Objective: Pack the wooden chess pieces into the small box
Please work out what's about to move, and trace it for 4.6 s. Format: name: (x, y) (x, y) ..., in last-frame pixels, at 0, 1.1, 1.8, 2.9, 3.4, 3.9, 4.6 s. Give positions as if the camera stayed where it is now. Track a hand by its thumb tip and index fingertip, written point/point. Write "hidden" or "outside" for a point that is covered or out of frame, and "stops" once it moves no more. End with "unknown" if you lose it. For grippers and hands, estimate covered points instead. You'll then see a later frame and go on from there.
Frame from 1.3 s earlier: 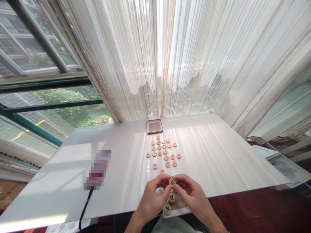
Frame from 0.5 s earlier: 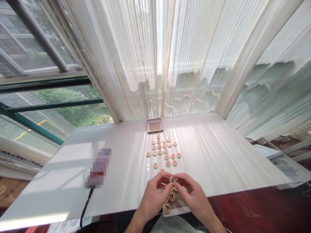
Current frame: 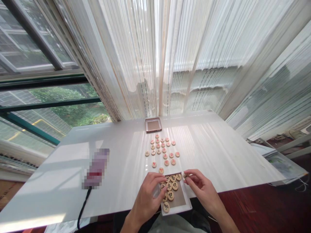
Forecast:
round wooden chess piece with black character: (185, 176) (180, 185) stops
left hand: (165, 187)/(168, 181) (164, 193)/(168, 188) (164, 193)/(167, 189) (168, 202)/(171, 196) (156, 143)/(158, 141) (163, 141)/(162, 141) (164, 140)/(164, 137)
right hand: (186, 178)/(184, 174) (181, 182)/(180, 183) (180, 188)/(178, 185) (185, 185)/(182, 181) (191, 166)/(188, 166) stops

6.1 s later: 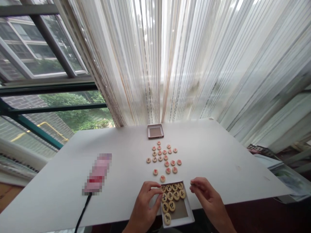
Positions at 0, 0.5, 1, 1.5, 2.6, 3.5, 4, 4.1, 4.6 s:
round wooden chess piece with black character: (191, 186) (189, 186) (184, 195) (172, 213) (174, 216) stops
left hand: (160, 195)/(164, 193) (159, 196)/(163, 194) (159, 197)/(161, 197) (162, 213)/(160, 209) (163, 216)/(163, 210) (164, 214)/(167, 213) (174, 217)/(179, 211) (176, 218)/(180, 215) (175, 215)/(177, 215)
right hand: (193, 187)/(193, 183) (188, 191)/(189, 184) (186, 198)/(184, 196) (178, 212)/(173, 211) (178, 214)/(178, 216) (179, 213)/(176, 216) (187, 203)/(186, 203) (187, 202)/(189, 203) (184, 199)/(189, 203)

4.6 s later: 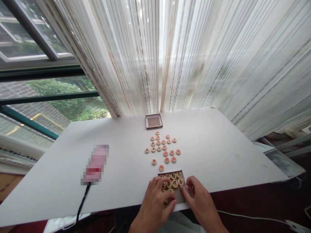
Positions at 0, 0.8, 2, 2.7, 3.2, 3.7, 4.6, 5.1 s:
round wooden chess piece with black character: (147, 151) (147, 151) (151, 153) (170, 173) (170, 175) (170, 175) (174, 172) (176, 174)
left hand: (174, 201)/(176, 201) (152, 162)/(155, 159) (152, 156)/(151, 149) (172, 181)/(172, 171) (171, 180)/(171, 172) (170, 180)/(169, 171) (173, 173)/(174, 169) (176, 177)/(177, 172)
right hand: (183, 186)/(188, 190) (187, 176)/(188, 176) (188, 168)/(187, 169) (174, 175)/(173, 172) (175, 177)/(172, 173) (174, 178)/(171, 173) (177, 176)/(175, 173) (178, 175)/(176, 173)

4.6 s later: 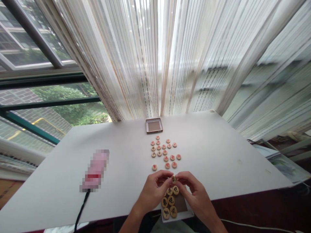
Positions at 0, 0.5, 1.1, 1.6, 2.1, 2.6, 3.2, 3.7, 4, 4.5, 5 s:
round wooden chess piece with black character: (174, 178) (176, 180) (182, 189) (181, 191) (179, 190) (174, 190) (174, 192) (176, 190) (176, 191) (176, 192) (184, 194)
left hand: (174, 179)/(175, 175) (176, 184)/(178, 178) (183, 199)/(186, 186) (181, 198)/(184, 186) (178, 198)/(183, 192) (173, 196)/(169, 201) (173, 198)/(167, 203) (173, 196)/(170, 202) (172, 197)/(169, 204) (176, 199)/(177, 197) (186, 201)/(187, 201)
right hand: (178, 183)/(176, 179) (179, 182)/(177, 179) (186, 189)/(183, 186) (184, 188)/(182, 191) (184, 191)/(181, 191) (180, 192)/(177, 189) (178, 190)/(174, 188) (180, 192)/(177, 188) (180, 192)/(176, 187) (187, 187)/(183, 184) (188, 191)/(185, 186)

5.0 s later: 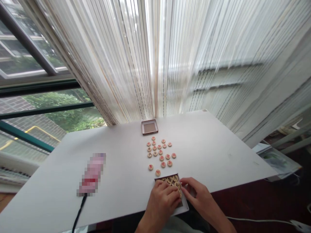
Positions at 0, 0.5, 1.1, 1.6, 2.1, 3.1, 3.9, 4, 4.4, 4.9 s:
round wooden chess piece with black character: (150, 155) (150, 155) (150, 155) (150, 155) (150, 155) (150, 165) (170, 190) (170, 191) (170, 191) (169, 187)
left hand: (181, 198)/(181, 198) (180, 198)/(179, 200) (180, 197)/(182, 198) (152, 184)/(155, 182) (146, 152)/(147, 149) (152, 168)/(149, 162) (173, 197)/(173, 189) (172, 196)/(172, 189) (171, 196)/(170, 188) (170, 194)/(169, 187)
right hand: (183, 187)/(179, 183) (183, 187)/(179, 183) (183, 190)/(179, 181) (182, 190)/(178, 179) (181, 187)/(178, 178) (183, 183)/(182, 181) (174, 187)/(173, 190) (174, 188)/(172, 189) (176, 187)/(171, 186) (179, 184)/(176, 183)

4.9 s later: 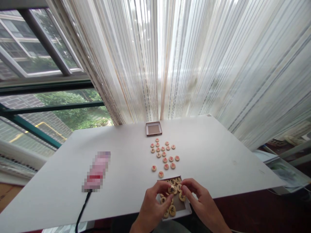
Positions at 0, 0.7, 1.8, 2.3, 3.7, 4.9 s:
round wooden chess piece with black character: (173, 190) (168, 193) (173, 200) hidden hidden (175, 201)
left hand: (173, 196)/(172, 189) (168, 195)/(171, 190) (170, 200)/(171, 200) (173, 203)/(175, 197) (175, 204)/(176, 203) (159, 190)/(159, 180)
right hand: (183, 187)/(180, 186) (186, 187)/(185, 184) (176, 201)/(176, 205) (175, 194)/(177, 199) (184, 198)/(186, 198) (180, 203)/(177, 188)

